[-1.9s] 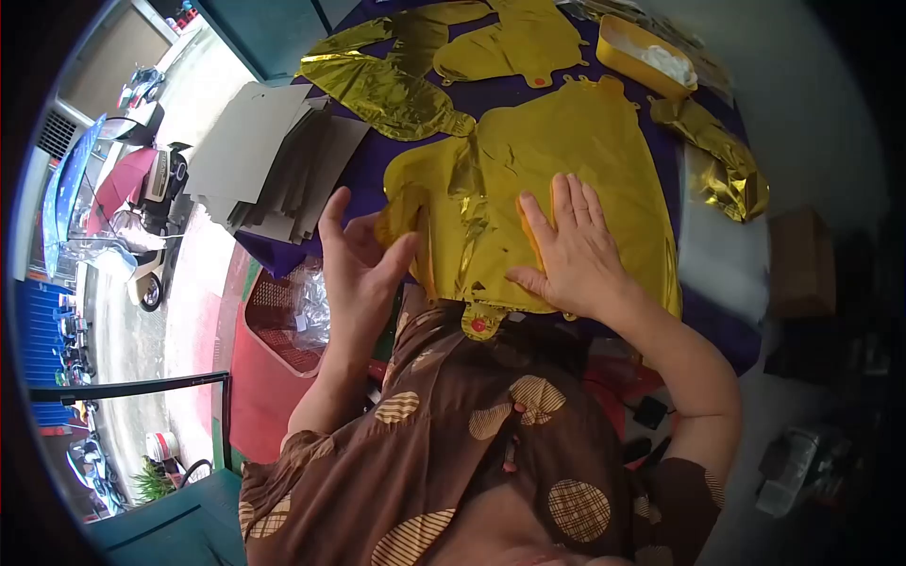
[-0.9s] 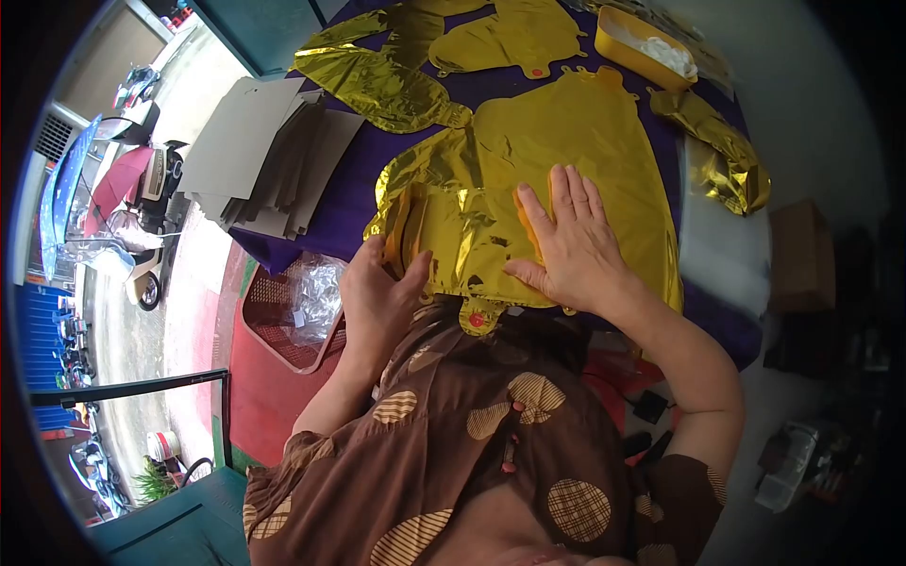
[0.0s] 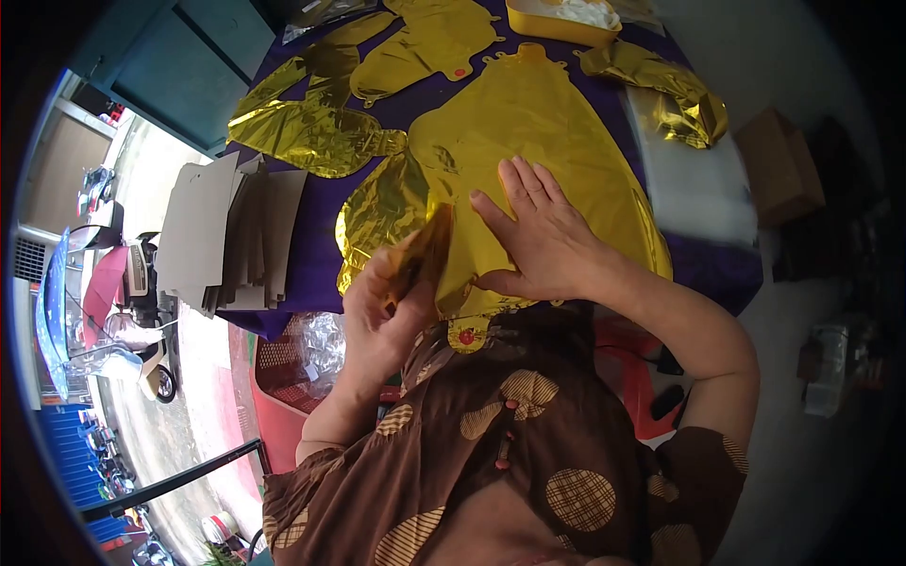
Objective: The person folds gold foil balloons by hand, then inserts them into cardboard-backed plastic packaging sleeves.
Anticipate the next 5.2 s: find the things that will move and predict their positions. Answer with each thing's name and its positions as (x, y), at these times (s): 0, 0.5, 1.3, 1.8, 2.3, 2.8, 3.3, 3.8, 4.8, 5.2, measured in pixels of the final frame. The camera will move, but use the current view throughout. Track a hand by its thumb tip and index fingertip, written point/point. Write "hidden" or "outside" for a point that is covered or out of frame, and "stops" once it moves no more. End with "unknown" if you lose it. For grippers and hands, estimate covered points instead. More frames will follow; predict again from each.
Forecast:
gold foil balloon: (510, 184) (512, 180) (510, 183) (507, 180) (499, 187) (512, 184) (530, 182) (544, 187) (534, 194) (548, 203)
left hand: (429, 285)/(429, 253) (435, 278)/(459, 243) (469, 293)/(485, 241) (468, 301)/(484, 244) (414, 238)/(405, 190) (364, 199)/(352, 199) (404, 148)/(392, 153) (452, 135)/(453, 109) (507, 228)/(508, 128) (502, 245)/(512, 134)
right hand: (485, 276)/(482, 191) (495, 249)/(477, 189) (524, 244)/(501, 180) (487, 265)/(494, 172) (493, 267)/(496, 178) (492, 265)/(495, 176) (492, 266)/(497, 176) (496, 258)/(483, 196) (565, 232)/(568, 181) (667, 264)/(685, 264)

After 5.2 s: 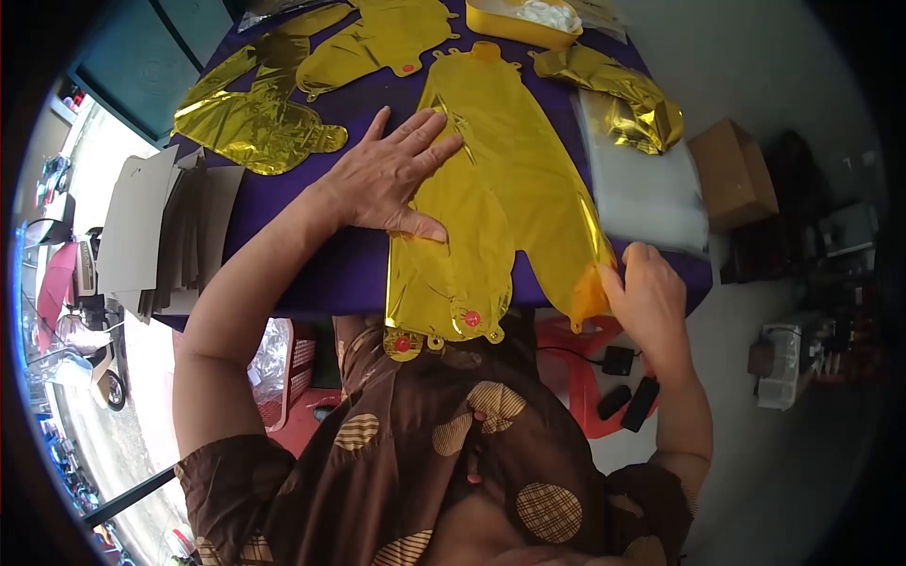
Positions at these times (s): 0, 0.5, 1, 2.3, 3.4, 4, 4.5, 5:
gold foil balloon: (488, 205) (477, 200) (452, 196) (461, 198) (454, 197) (449, 202) (456, 172) (458, 160)
left hand: (439, 248)/(455, 133) (439, 244)/(451, 134) (438, 241)/(452, 134) (418, 214)/(452, 133) (389, 184)/(421, 180) (379, 194)/(417, 188) (373, 195)/(415, 185) (395, 207)/(416, 186)
right hand: (612, 269)/(632, 269) (609, 255)/(612, 234) (496, 231)/(474, 189) (482, 194)/(504, 127) unknown

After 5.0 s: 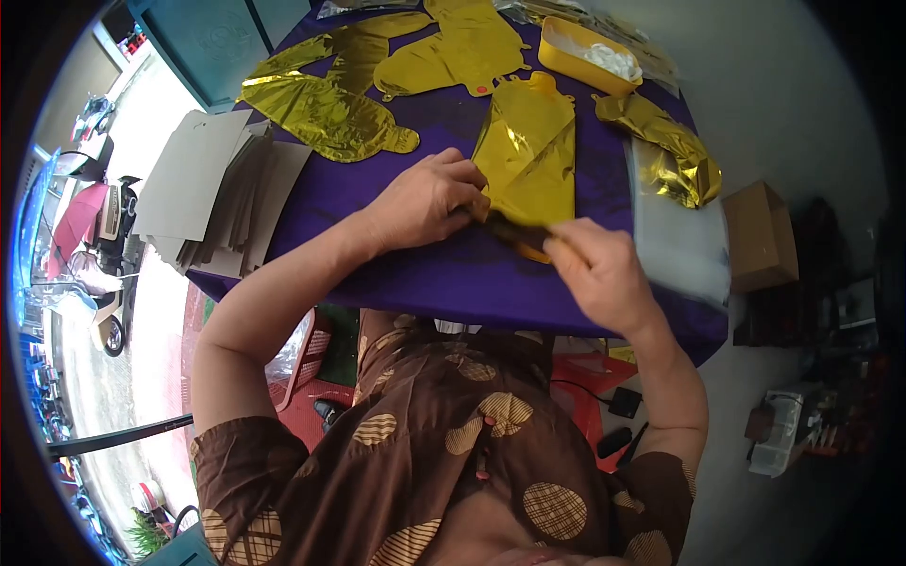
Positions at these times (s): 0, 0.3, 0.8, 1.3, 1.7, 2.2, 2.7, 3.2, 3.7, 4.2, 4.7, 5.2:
gold foil balloon: (527, 184) (525, 206) (519, 211) (521, 206) (522, 169) (525, 160) (536, 160) (536, 172) (530, 230) (537, 291) (504, 308) (492, 334)
left hand: (457, 217)/(480, 200) (461, 219)/(482, 203) (462, 227)/(487, 192) (464, 237)/(481, 218) (468, 215)/(477, 200) (471, 198)/(457, 147) (521, 220)/(535, 155) (520, 234)/(533, 177) (519, 319)/(530, 251) (454, 283)/(447, 270) (463, 307)/(476, 298) (447, 324)/(465, 317)
right hand: (549, 247)/(548, 236) (602, 291)/(612, 260) (564, 252)/(561, 239) (565, 256)/(563, 246) (567, 239)/(571, 229) (564, 214)/(598, 162) (563, 220)/(587, 173) (591, 216)/(616, 193) (574, 344)/(575, 365) (570, 353)/(553, 349) (539, 372)/(520, 376) (532, 349)/(512, 345)

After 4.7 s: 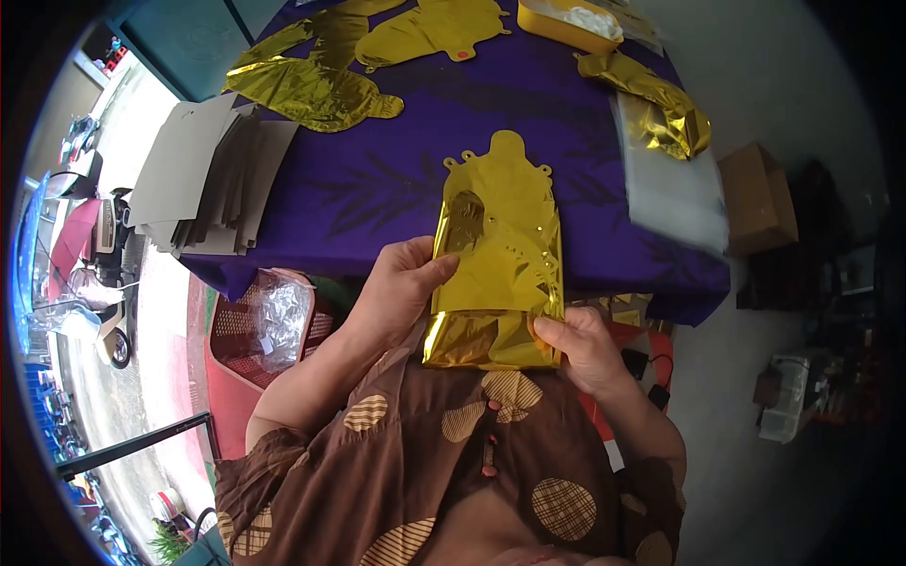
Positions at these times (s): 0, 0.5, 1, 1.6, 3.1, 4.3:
gold foil balloon: (498, 258) (489, 286) (481, 305) (471, 356) (466, 320) (480, 249)
left hand: (456, 258)/(470, 250) (442, 276)/(460, 270) (433, 295)/(457, 288) (427, 301)/(444, 296) (433, 317)/(452, 296) (457, 247)/(472, 226)
right hand: (539, 321)/(520, 328) (530, 299)/(510, 298) (522, 307)/(497, 299) (520, 320)/(520, 333) (523, 283)/(503, 284) (502, 280)/(505, 274)

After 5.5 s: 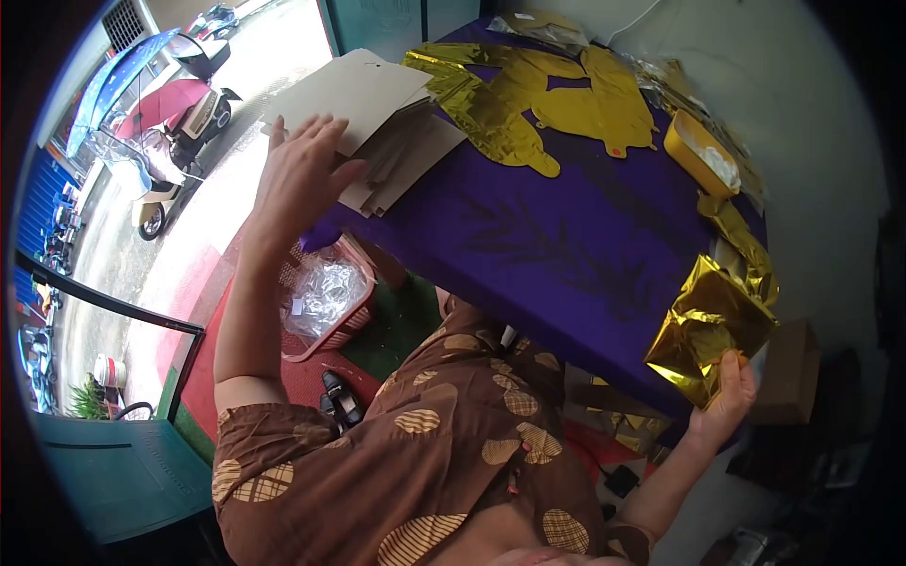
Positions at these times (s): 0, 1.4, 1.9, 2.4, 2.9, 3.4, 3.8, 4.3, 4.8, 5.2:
gold foil balloon: (708, 333) (702, 348) (695, 348) (699, 349) (691, 307) (615, 219) (611, 239) (606, 237) stops
cardboard backing card: (347, 99) (590, 244) stops
small white ribbon coil: hidden hidden hidden (726, 154) (599, 244) hidden hidden hidden hidden hidden
left hand: (349, 160)/(343, 129) (666, 251)/(656, 236) (729, 171)/(721, 162) (732, 150)/(724, 149) (609, 237)/(595, 239) (602, 169)/(605, 141) (605, 276)/(629, 187) (605, 277)/(622, 210) (603, 268)/(610, 199) (591, 270)/(604, 197)
right hand: (730, 355)/(724, 352) (722, 363)/(716, 349) (716, 365)/(709, 354) (720, 364)/(713, 350) (728, 305)/(714, 289) (621, 204)/(618, 207) (609, 214)/(602, 209) (641, 212)/(643, 200) (602, 272)/(630, 222) (599, 286)/(628, 223)

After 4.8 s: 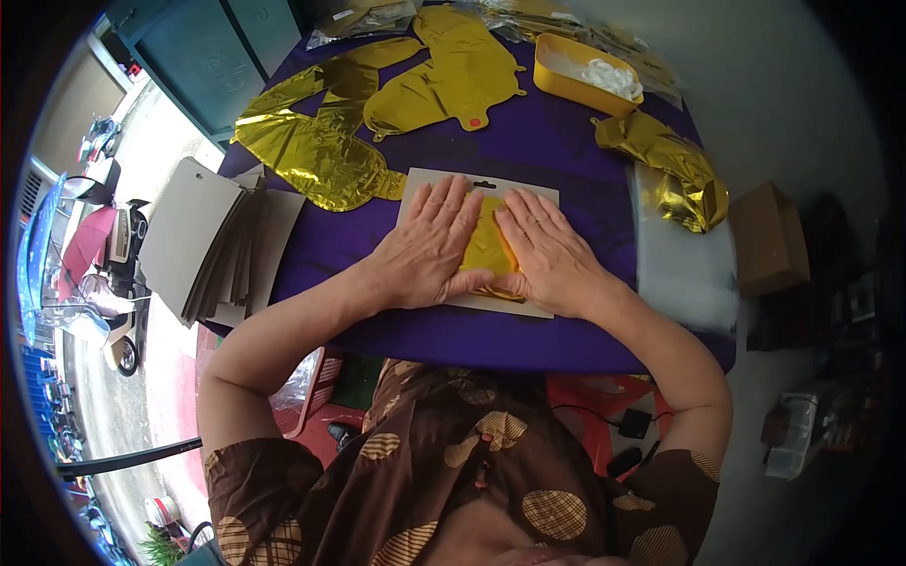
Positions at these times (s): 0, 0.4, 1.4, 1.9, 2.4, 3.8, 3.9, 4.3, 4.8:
gold foil balloon: (486, 243) (482, 247) (529, 343) (569, 381) (765, 382) (721, 332) (705, 329) (656, 351) (611, 368)
cardboard backing card: (478, 243) (477, 243) (524, 329) (562, 365) (763, 372) (715, 320) (701, 315) (655, 339) (615, 351)
clear plastic packaging sleeve: (685, 262) (685, 262) (685, 262) (685, 262) (687, 266) (478, 258) (473, 263) (465, 267) (467, 267)
left hand: (489, 280)/(473, 193) (477, 289)/(465, 195) (531, 382)/(511, 290) (562, 399)/(546, 343) (674, 259)/(677, 241) (466, 317)/(473, 286) (463, 322)/(471, 287) (480, 322)/(475, 284) (487, 313)/(474, 285)
right hand: (493, 281)/(507, 207) (494, 299)/(506, 209) (540, 409)/(512, 375) (579, 401)/(564, 367) (755, 428)/(761, 399) (729, 383)/(726, 352) (718, 376)/(716, 341) (683, 382)/(676, 346) (643, 394)/(643, 350)

